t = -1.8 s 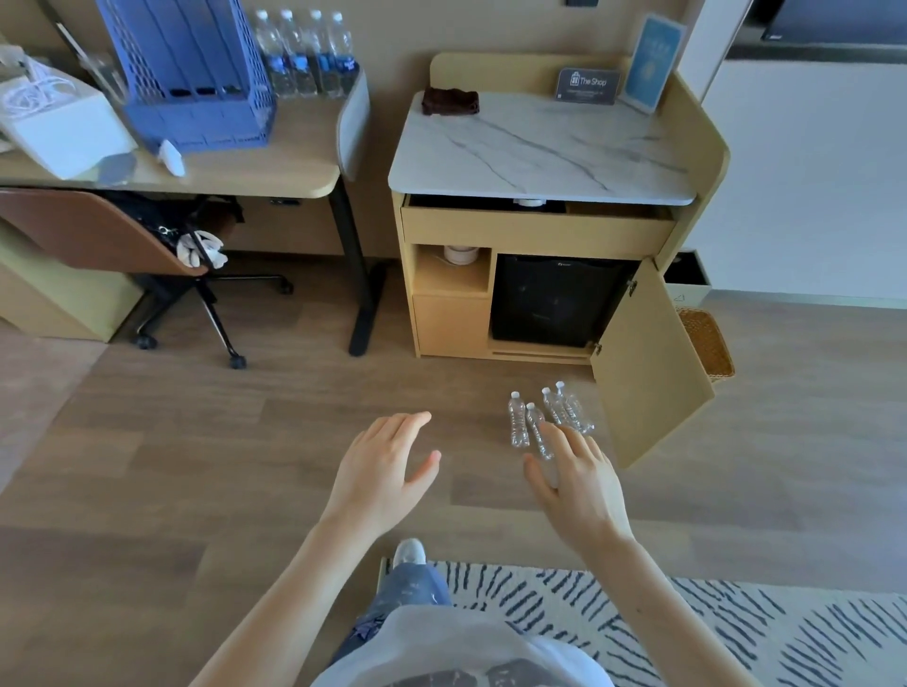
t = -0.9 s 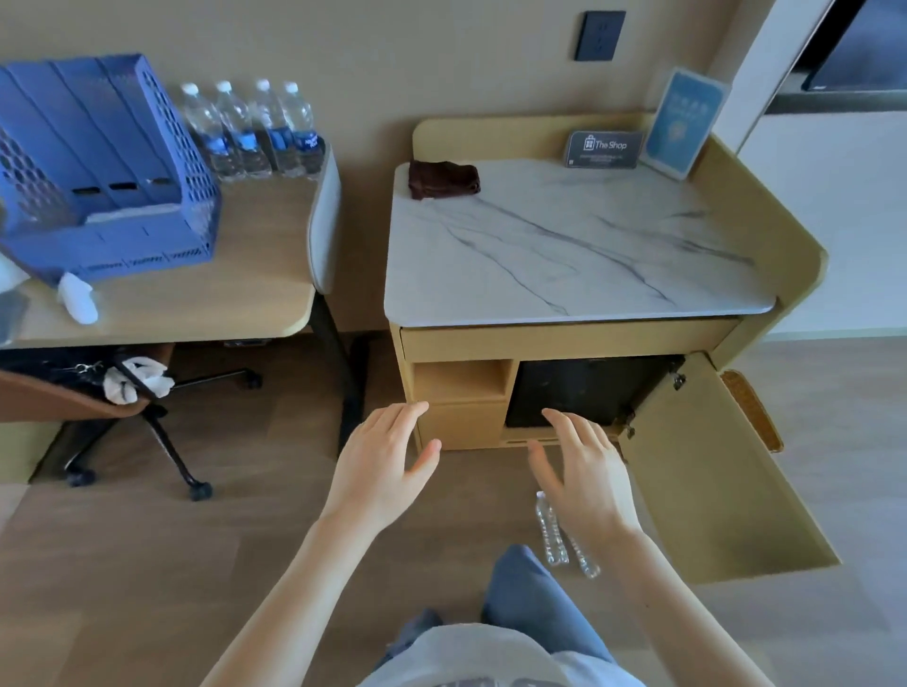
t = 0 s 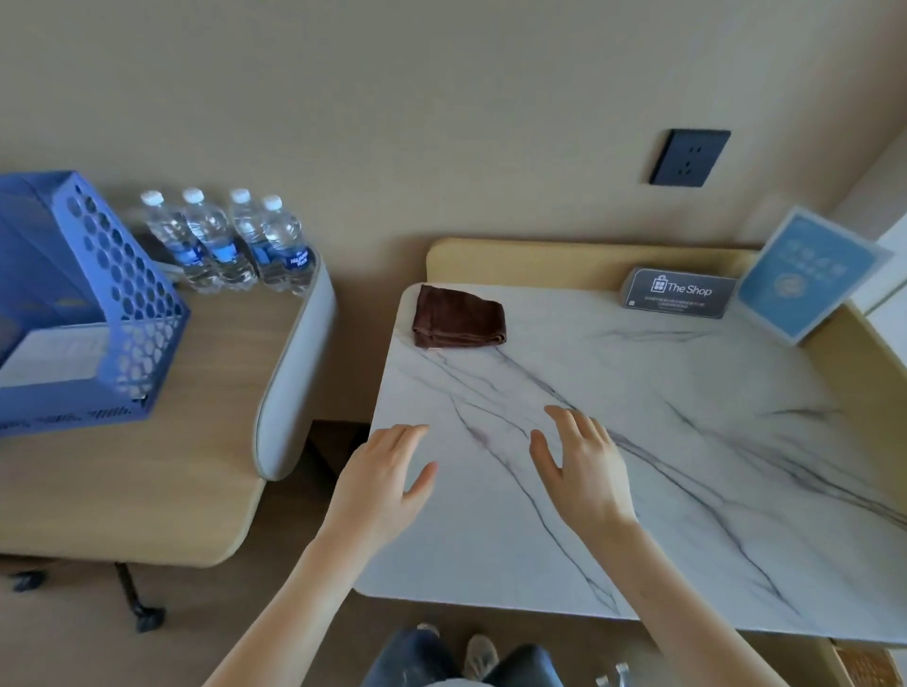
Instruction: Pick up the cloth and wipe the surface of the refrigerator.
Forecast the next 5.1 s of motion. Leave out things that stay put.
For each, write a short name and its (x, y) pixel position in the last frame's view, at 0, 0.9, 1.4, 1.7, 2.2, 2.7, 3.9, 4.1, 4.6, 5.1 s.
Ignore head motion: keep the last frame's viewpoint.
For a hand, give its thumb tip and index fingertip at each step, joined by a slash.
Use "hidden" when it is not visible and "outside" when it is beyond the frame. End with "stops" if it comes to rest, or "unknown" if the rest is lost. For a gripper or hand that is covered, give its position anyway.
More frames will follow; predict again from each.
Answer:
dark brown cloth: (458, 317) (458, 317) (449, 313) (450, 305) (496, 310) (533, 408) outside outside outside outside
left hand: (433, 461)/(426, 425) (428, 310)/(424, 290) (422, 320)/(418, 304) (419, 324)/(416, 308) (426, 329)/(424, 307) (467, 404)/(465, 376) outside outside outside outside
right hand: (538, 438)/(550, 417) (473, 297)/(486, 281) (462, 323)/(483, 309) (458, 311)/(476, 305) (501, 315)/(519, 303) (530, 405)/(548, 377) outside outside outside outside

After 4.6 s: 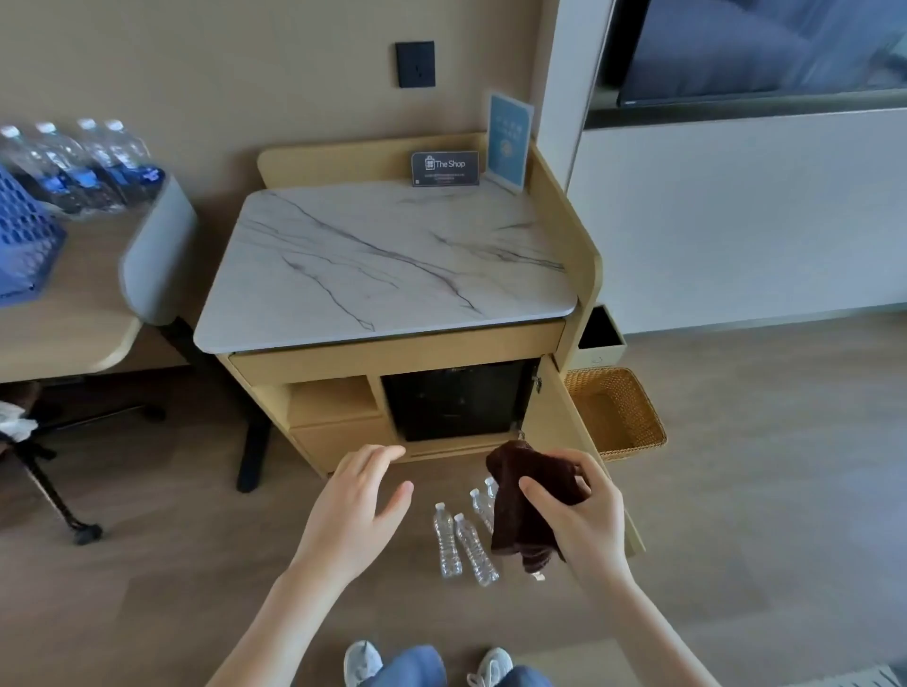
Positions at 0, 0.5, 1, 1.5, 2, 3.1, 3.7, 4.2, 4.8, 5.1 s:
dark brown cloth: (530, 499) (530, 488) (507, 452) (434, 387) (433, 418) (425, 408) (421, 401) (420, 407) (427, 398) (416, 410)
left hand: (405, 482)/(403, 452) (425, 488)/(417, 458) (406, 467)/(398, 439) (378, 403)/(380, 383) (412, 414)/(413, 398) (411, 382)/(409, 365) (406, 382)/(406, 364) (401, 383)/(406, 368) (394, 386)/(395, 372) (392, 386)/(395, 372)
right hand: (520, 485)/(542, 459) (523, 467)/(543, 445) (500, 441)/(519, 417) (441, 388)/(455, 373) (438, 413)/(446, 405) (436, 390)/(452, 384) (422, 385)/(428, 377) (421, 390)/(432, 384) (429, 382)/(447, 377) (415, 395)/(424, 389)

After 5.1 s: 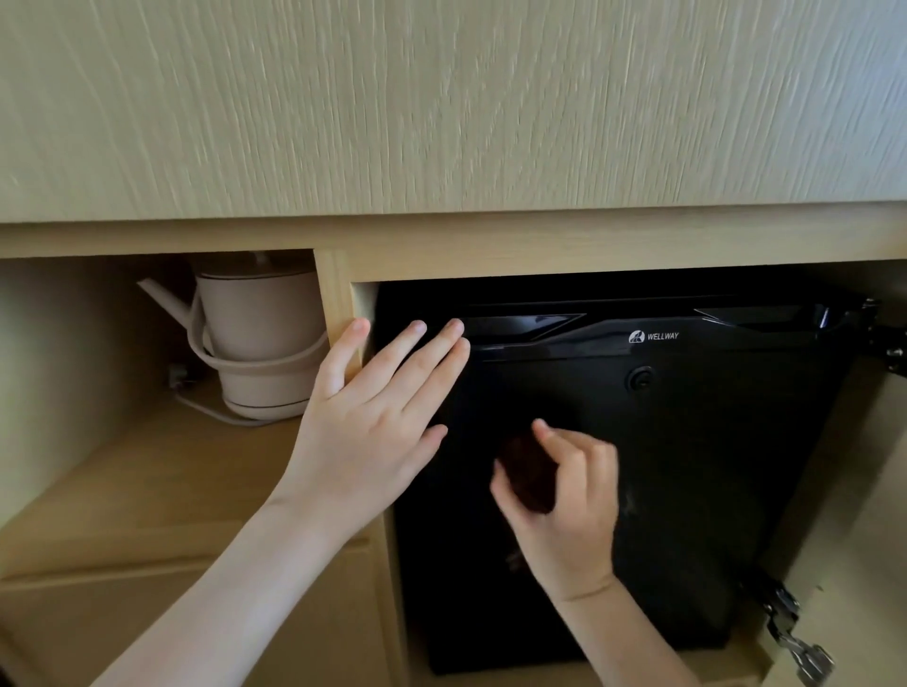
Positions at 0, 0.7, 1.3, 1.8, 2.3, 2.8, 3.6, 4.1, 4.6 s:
dark brown cloth: (530, 475) (561, 427) (736, 442) (758, 499) (725, 487) (756, 441) (762, 517) (625, 495) (617, 482)
left hand: (430, 403)/(447, 327) (469, 408)/(491, 324) (535, 426)/(558, 338) (557, 417)/(571, 335) (559, 414)/(565, 336) (561, 414)/(572, 332) (565, 412)/(570, 335) (561, 420)/(576, 331) (553, 430)/(574, 329)
right hand: (502, 453)/(541, 419) (534, 403)/(586, 374) (772, 378)/(822, 388) (799, 442)/(842, 464) (766, 430)/(810, 449) (773, 385)/(828, 394) (796, 467)/(827, 491) (591, 479)/(638, 464) (586, 457)/(640, 452)

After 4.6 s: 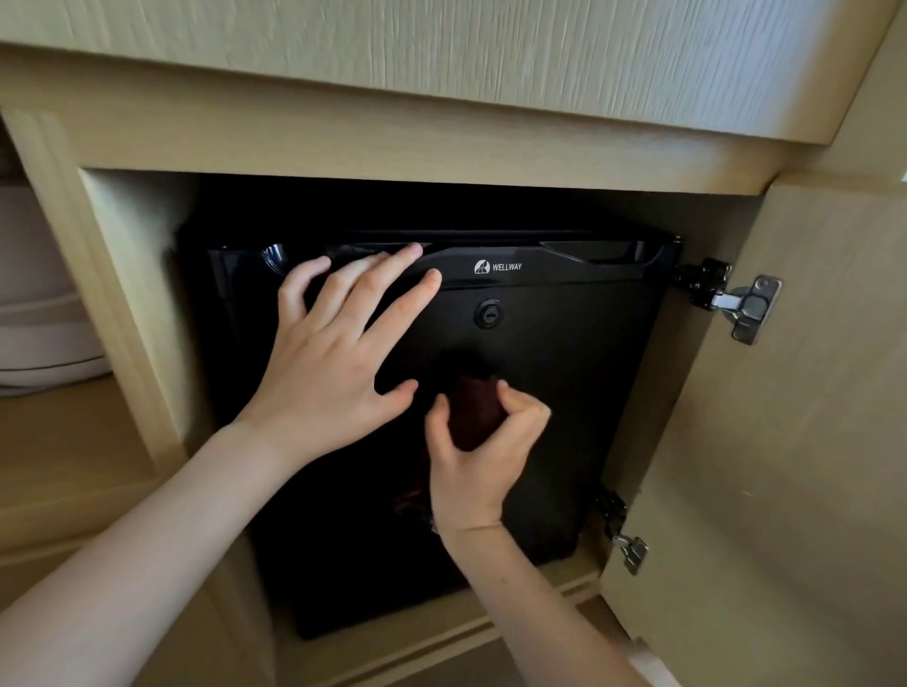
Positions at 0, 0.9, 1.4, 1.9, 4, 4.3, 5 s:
dark brown cloth: (471, 418) (547, 458) (558, 476) (558, 473) hidden (544, 485) (548, 539)
left hand: (408, 371)/(422, 262) (406, 369)/(421, 265) (446, 381)/(462, 297) (451, 377)/(467, 306) (443, 383)/(462, 314) (439, 387)/(459, 317) (408, 385)/(427, 303)
right hand: (442, 397)/(491, 387) (559, 410)/(598, 418) (580, 429)/(613, 445) (574, 425)/(607, 442) unknown

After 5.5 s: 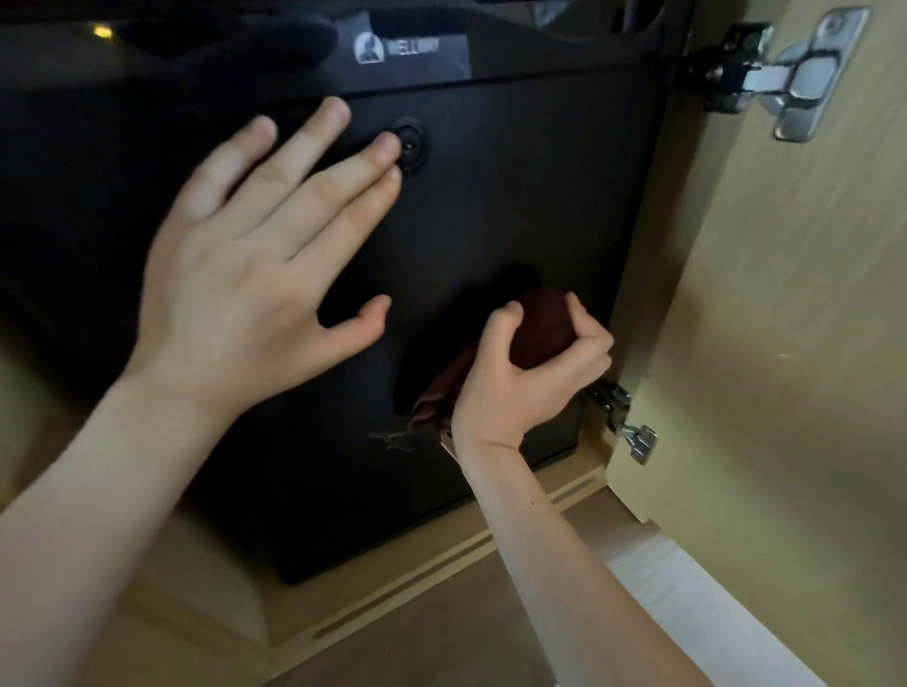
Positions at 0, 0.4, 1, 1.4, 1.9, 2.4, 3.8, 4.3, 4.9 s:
dark brown cloth: (510, 347) (506, 380) (499, 311) (453, 399) (446, 353) (434, 469) (418, 463) (442, 471) (467, 479)
left hand: (380, 268)/(372, 155) (361, 251)/(353, 134) (339, 264)/(330, 174) (293, 309)/(277, 221) (295, 313)/(281, 226) (289, 303)/(271, 221) (293, 377)/(287, 299) (287, 379)/(281, 304) (293, 373)/(285, 302)
right hand: (517, 306)/(565, 297) (528, 330)/(567, 334) (472, 275)/(529, 253) (414, 384)/(457, 353) (406, 319)/(456, 295) (459, 425)/(489, 436) (451, 420)/(476, 434) unknown

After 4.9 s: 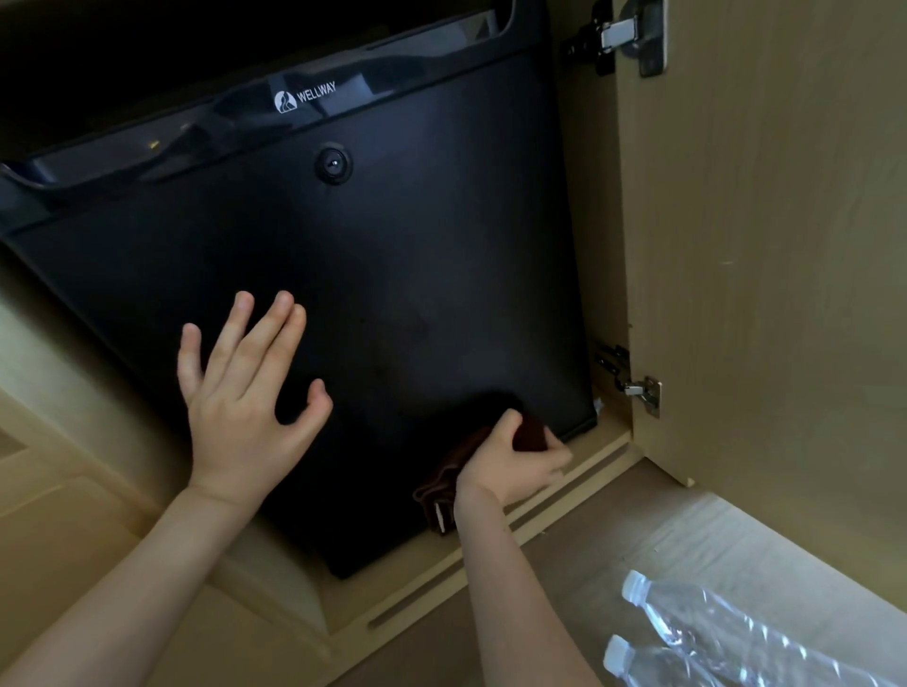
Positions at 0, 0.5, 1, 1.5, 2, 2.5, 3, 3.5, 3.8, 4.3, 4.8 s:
dark brown cloth: (489, 456) (475, 419) (418, 439) (394, 462) (317, 439) (295, 458) (309, 450) (326, 466) (372, 490) (394, 459) (430, 430)
left hand: (306, 365)/(288, 305) (308, 364)/(289, 302) (319, 384)/(305, 316) (173, 365)/(178, 270) (178, 346)/(142, 245) (176, 345)/(143, 244) (175, 353)/(150, 254) (234, 391)/(210, 271) (264, 402)/(237, 267) (289, 400)/(283, 288) (317, 374)/(317, 283)
right hand: (516, 406)/(542, 422) (498, 373)/(528, 381) (437, 398)/(471, 412) (395, 423)/(431, 439) (298, 411)/(347, 408) (274, 428)/(327, 426) (296, 420)/(346, 418) (318, 430)/(364, 433) (386, 448)/(420, 463) (405, 415)/(439, 426) (452, 387)/(481, 404)

